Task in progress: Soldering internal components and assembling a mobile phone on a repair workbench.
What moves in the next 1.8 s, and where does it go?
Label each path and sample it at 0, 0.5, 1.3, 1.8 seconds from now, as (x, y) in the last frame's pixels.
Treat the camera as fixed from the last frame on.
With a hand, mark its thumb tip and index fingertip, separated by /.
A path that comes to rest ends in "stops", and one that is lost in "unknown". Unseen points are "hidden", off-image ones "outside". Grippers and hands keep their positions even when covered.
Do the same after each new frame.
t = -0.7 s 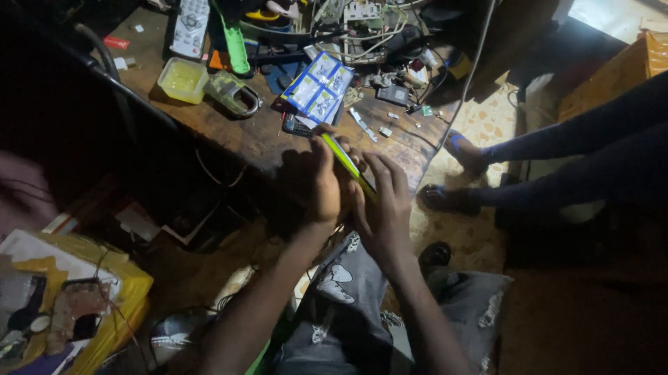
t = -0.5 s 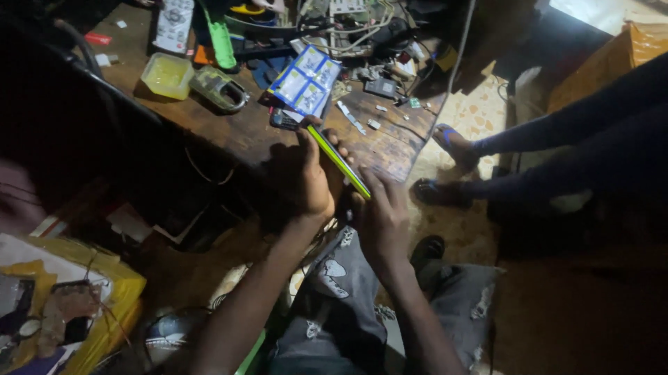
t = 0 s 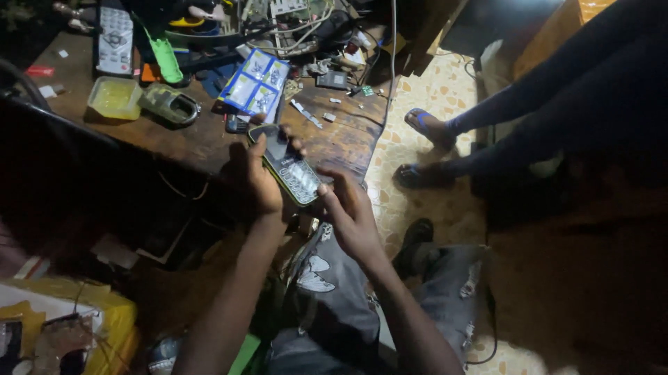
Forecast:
lime green keypad phone: (285, 165) (267, 155) (249, 153) (253, 150)
left hand: (258, 131)/(274, 125) (276, 136)/(251, 121) (245, 137)/(256, 136) (249, 142)/(262, 140)
right hand: (322, 187)/(317, 168) (298, 189)/(303, 184) (329, 148)/(333, 139) (344, 149)/(345, 139)

